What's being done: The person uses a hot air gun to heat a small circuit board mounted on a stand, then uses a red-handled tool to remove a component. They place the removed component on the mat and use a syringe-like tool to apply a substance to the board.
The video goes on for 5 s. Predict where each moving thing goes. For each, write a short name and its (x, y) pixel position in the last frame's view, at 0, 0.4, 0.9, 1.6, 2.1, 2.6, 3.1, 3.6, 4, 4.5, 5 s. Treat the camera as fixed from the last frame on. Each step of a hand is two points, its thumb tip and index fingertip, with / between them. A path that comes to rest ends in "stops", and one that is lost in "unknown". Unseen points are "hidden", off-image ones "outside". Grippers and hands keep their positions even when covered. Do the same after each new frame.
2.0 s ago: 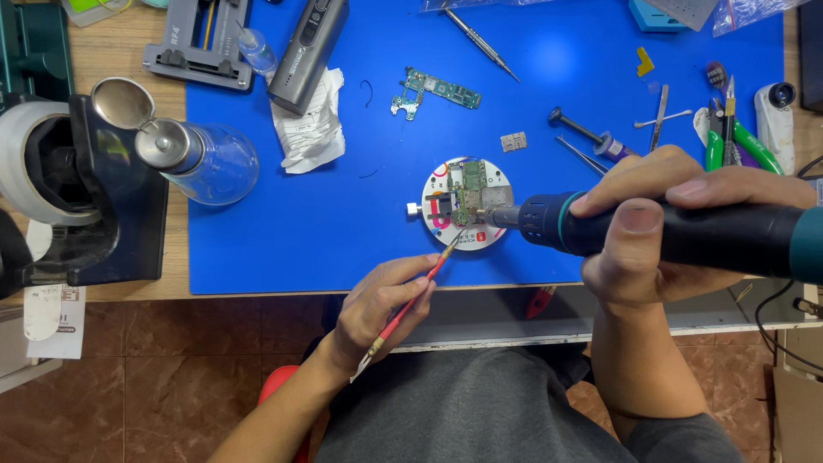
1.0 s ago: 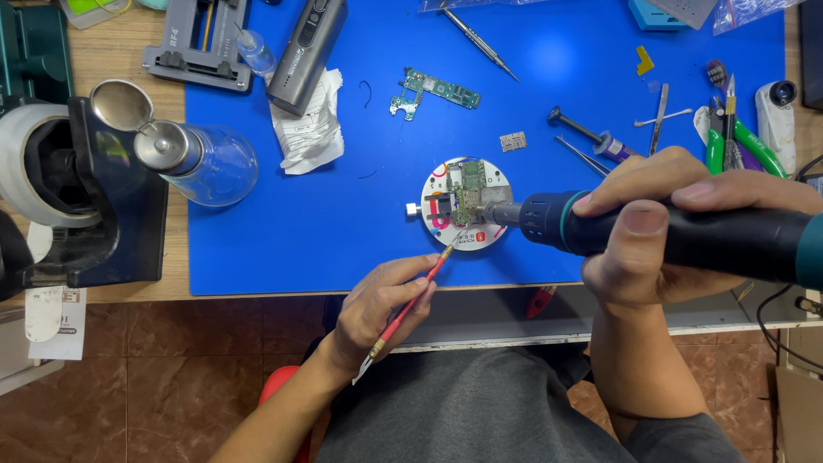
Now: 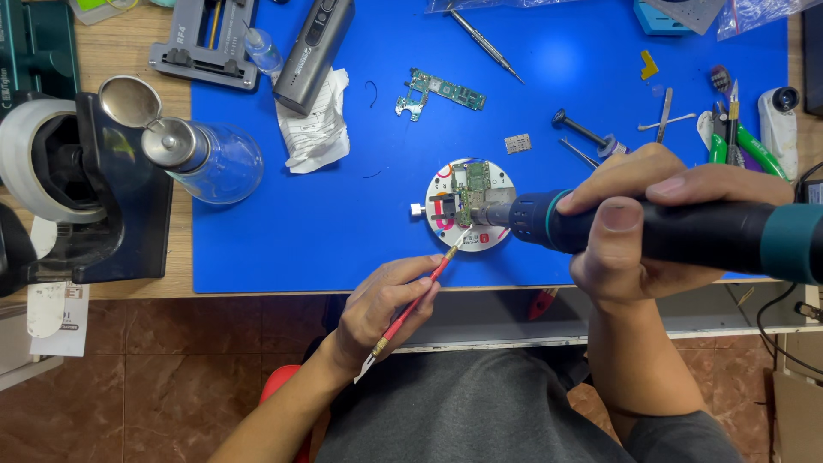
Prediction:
black and teal hot air gun: (652, 231) (650, 229) (668, 231) (672, 216) (683, 231) (683, 231) (679, 228) (673, 224) (666, 222) (663, 216) (673, 215)
right hand: (618, 191)/(674, 190) (615, 189)/(672, 188) (635, 188)/(691, 187) (637, 174)/(696, 176) (649, 187)/(705, 190) (651, 187)/(707, 194) (644, 185)/(701, 188) (641, 183)/(691, 182) (635, 181)/(689, 180) (631, 173)/(688, 176) (638, 171)/(698, 177)

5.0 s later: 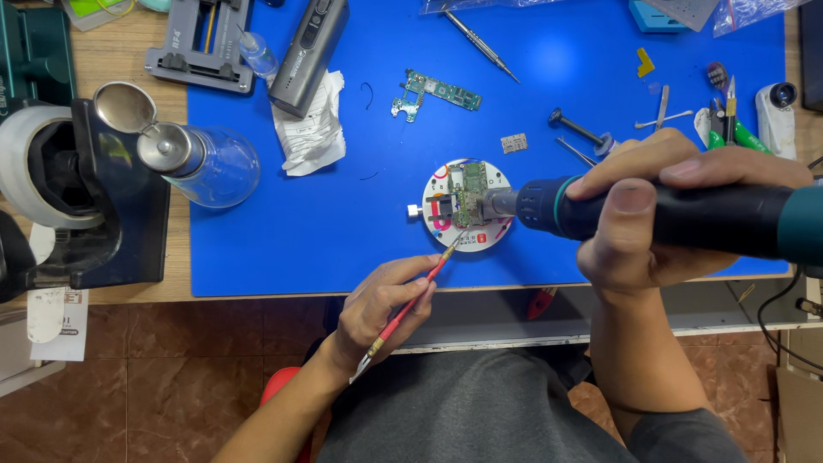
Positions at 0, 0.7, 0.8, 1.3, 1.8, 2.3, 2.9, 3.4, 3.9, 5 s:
black and teal hot air gun: (665, 215) (660, 225) (666, 224) (677, 226) (675, 224) (673, 227) (673, 228) (663, 231) (667, 233) (657, 227)
right hand: (629, 171)/(689, 176) (629, 181)/(682, 184) (634, 180)/(688, 183) (640, 182)/(698, 184) (640, 182)/(694, 184) (641, 186)/(694, 184) (636, 187)/(696, 185) (632, 190)/(686, 189) stops

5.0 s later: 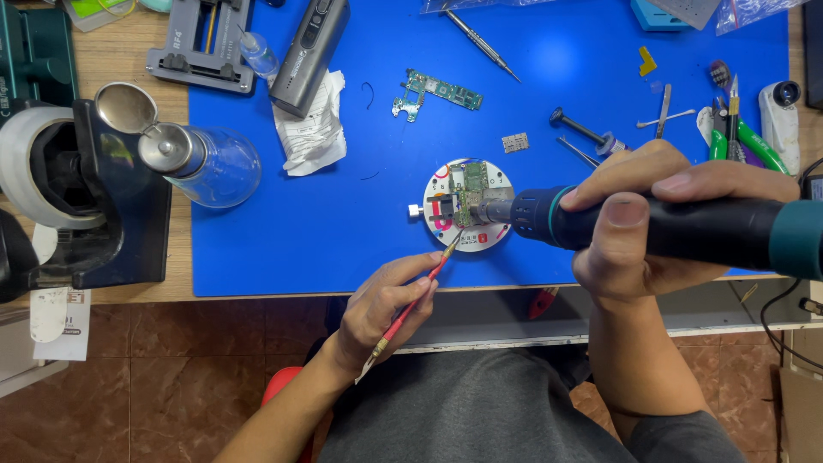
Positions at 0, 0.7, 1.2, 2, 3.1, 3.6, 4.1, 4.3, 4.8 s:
black and teal hot air gun: (658, 228) (658, 215) (664, 212) (679, 218) (681, 198) (694, 198) (684, 206) (688, 197) (689, 208)
thin red-handled blade tool: (409, 306) (410, 306) (411, 306) (408, 318) (444, 330) (448, 317) (449, 311) stops
left hand: (436, 290)/(425, 289) (434, 288)/(425, 289) (435, 289)/(426, 289) (424, 314)/(431, 297) (470, 304)/(466, 293) (467, 295)/(466, 290) stops
right hand: (628, 187)/(682, 186) (623, 172)/(683, 174) (628, 168)/(688, 165) (640, 178)/(696, 168) (641, 161)/(693, 151) (655, 164)/(710, 157) (649, 174)/(698, 164) (648, 161)/(703, 158) (653, 172)/(705, 166)

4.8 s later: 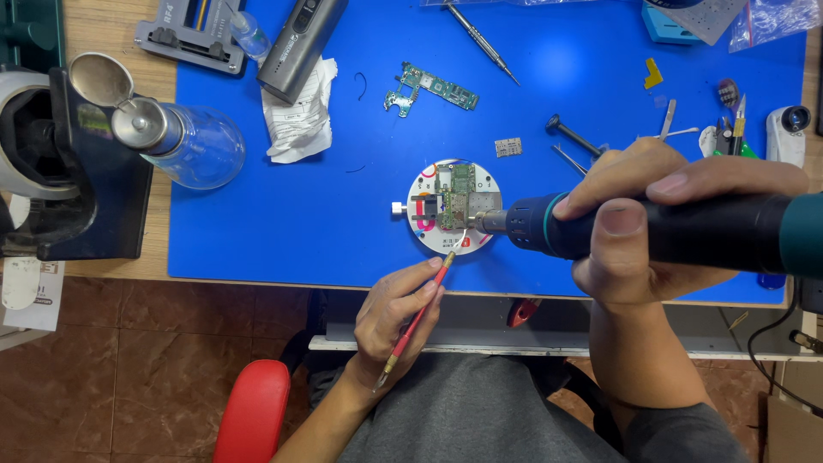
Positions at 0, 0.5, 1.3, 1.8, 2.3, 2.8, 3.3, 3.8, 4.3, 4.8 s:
black and teal hot air gun: (656, 233) (666, 227) (672, 235) (672, 236) (668, 231) (652, 229) (646, 227) (663, 230) (638, 241) (617, 238)
thin red-handled blade tool: (419, 313) (419, 311) (422, 312) (423, 311) (422, 310) (420, 310) (417, 315) (408, 322) (336, 301) (352, 294)
left hand: (441, 293)/(435, 292) (440, 292)/(433, 291) (442, 292)/(434, 291) (441, 292)/(437, 292) (441, 294)/(436, 291) (439, 294)/(436, 291) (438, 294)/(435, 291) (434, 299)/(428, 296) (380, 282)/(377, 263) (396, 274)/(393, 257)
right hand: (622, 191)/(677, 189) (627, 183)/(682, 185) (634, 187)/(688, 194) (638, 189)/(688, 192) (633, 189)/(688, 187) (617, 191)/(668, 185) (610, 187)/(663, 185) (627, 189)/(678, 183) (601, 200)/(647, 194) (579, 193)/(632, 196)

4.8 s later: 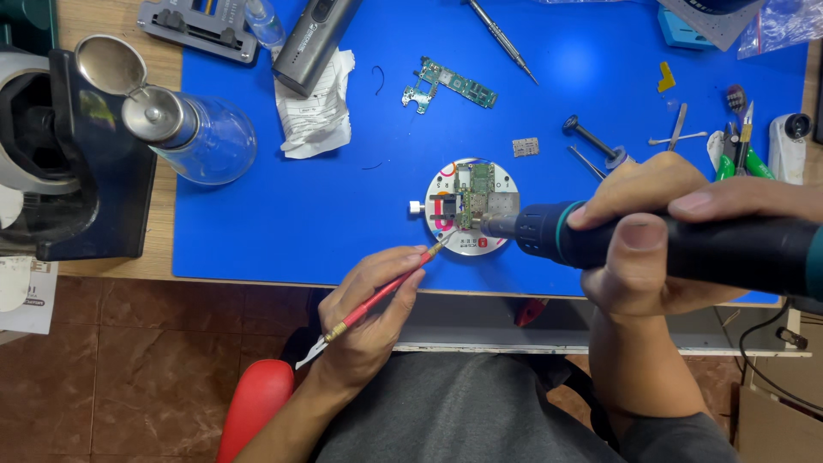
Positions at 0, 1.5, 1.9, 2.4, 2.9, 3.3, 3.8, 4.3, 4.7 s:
black and teal hot air gun: (678, 248) (703, 249) (694, 248) (696, 248) (692, 241) (680, 228) (683, 230) (682, 223) (676, 204)
thin red-handled blade tool: (377, 297) (393, 308) stops
left hand: (421, 276)/(420, 258) (432, 281)/(429, 271) (435, 279)/(433, 269) (435, 283)/(433, 272) stops
right hand: (641, 201)/(693, 205) (663, 208)/(709, 203) (656, 208)/(701, 203) (658, 204)/(703, 199) (654, 197)/(700, 192) (641, 189)/(687, 183) (647, 195)/(685, 186) (644, 177)/(695, 177) (638, 156)/(692, 157)

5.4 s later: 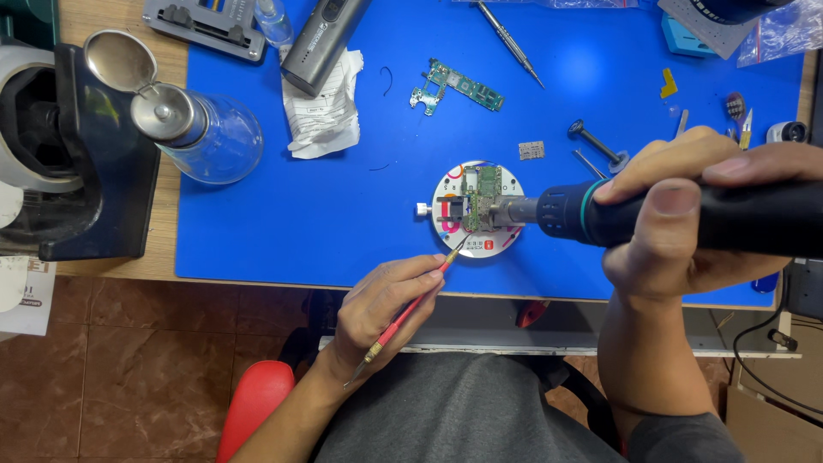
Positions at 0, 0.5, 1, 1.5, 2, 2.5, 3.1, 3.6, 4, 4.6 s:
black and teal hot air gun: (709, 217) (700, 218) (710, 230) (687, 239) (689, 250) (709, 233) (691, 221) (703, 250) (694, 228) (691, 243)
right hand: (671, 172)/(721, 173) (662, 174)/(714, 171) (672, 185)/(720, 186) (653, 196)/(701, 196) (652, 207)/(702, 204) (674, 187)/(725, 188) (653, 176)/(712, 179) (669, 206)/(716, 207) (656, 184)/(716, 187) (655, 197)/(706, 205)

